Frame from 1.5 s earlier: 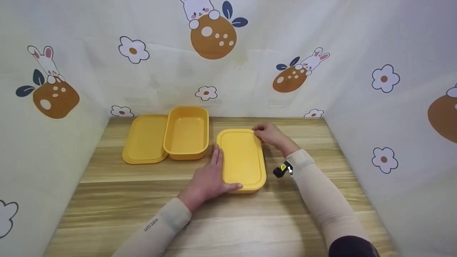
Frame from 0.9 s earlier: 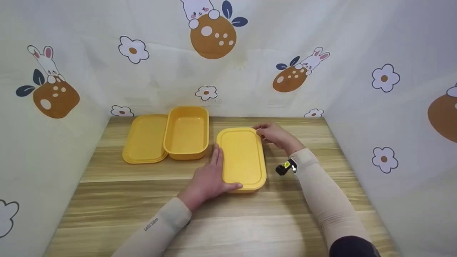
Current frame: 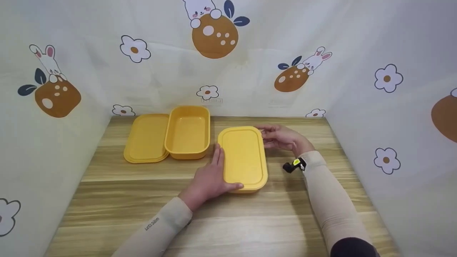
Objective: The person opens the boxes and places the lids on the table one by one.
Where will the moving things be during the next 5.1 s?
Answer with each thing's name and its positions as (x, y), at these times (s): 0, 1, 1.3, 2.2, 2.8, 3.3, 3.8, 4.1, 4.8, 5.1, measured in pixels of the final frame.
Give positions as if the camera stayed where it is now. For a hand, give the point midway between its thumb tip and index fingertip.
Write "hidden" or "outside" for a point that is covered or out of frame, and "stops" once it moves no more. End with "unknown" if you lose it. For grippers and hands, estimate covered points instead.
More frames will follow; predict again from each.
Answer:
yellow plastic lid: (242, 157) (242, 156) (242, 157) (243, 156) (243, 153) (248, 150) (258, 145) (262, 141) (273, 132) (279, 129)
right hand: (254, 134) (254, 137) (254, 138) (257, 136) (258, 133) (265, 130) (277, 128) (284, 125) (297, 122) (304, 120)

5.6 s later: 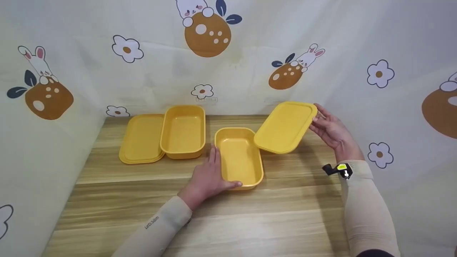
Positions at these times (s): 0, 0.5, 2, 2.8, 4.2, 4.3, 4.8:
yellow plastic lid: (286, 127) (294, 129) (310, 129) (317, 128) (309, 128) stops
right hand: (310, 113) (316, 111) (321, 105) (318, 101) (297, 114) (297, 115) (287, 118)

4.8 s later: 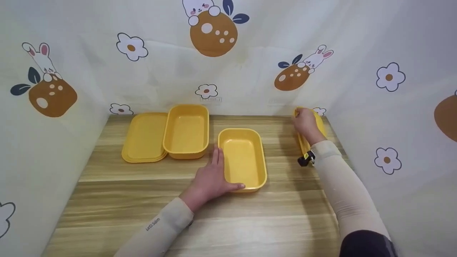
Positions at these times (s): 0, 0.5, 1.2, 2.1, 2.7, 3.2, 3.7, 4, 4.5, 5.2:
left hand: (229, 168) (229, 169) (229, 169) (229, 169) (229, 168) (229, 168) (229, 168) (229, 167) (216, 161) (215, 165)
right hand: (292, 120) (291, 124) (288, 125) (286, 125) (286, 127) (287, 127) (277, 125) (264, 132) (256, 136) (254, 133)

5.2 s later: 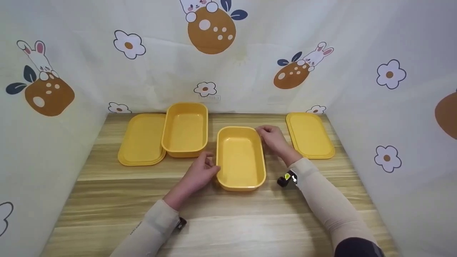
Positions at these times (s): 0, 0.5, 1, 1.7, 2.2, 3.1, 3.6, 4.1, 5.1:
yellow plastic box: (241, 158) (240, 159) (240, 158) (240, 158) (241, 158) (243, 154) (247, 154) (249, 151) (255, 145)
left hand: (214, 163) (215, 164) (215, 164) (215, 165) (215, 164) (218, 159) (220, 159) (223, 156) (229, 149)
right hand: (253, 132) (251, 133) (250, 133) (251, 134) (251, 134) (255, 132) (258, 131) (262, 129) (269, 126)

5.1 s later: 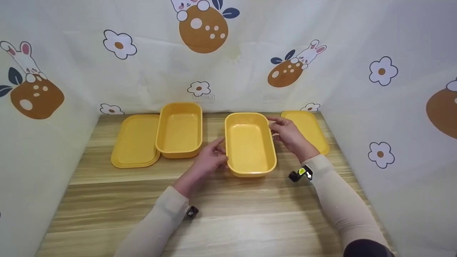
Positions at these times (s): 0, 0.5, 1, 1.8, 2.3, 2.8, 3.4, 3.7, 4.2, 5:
yellow plastic box: (250, 144) (254, 142) (256, 140) (259, 136) (262, 134) (264, 132) (267, 129) (268, 128) stops
left hand: (224, 149) (228, 146) (231, 144) (234, 141) (237, 139) (240, 137) (244, 135) (245, 133) stops
right hand: (264, 124) (267, 122) (268, 120) (273, 117) (275, 115) (277, 114) (280, 113) stops

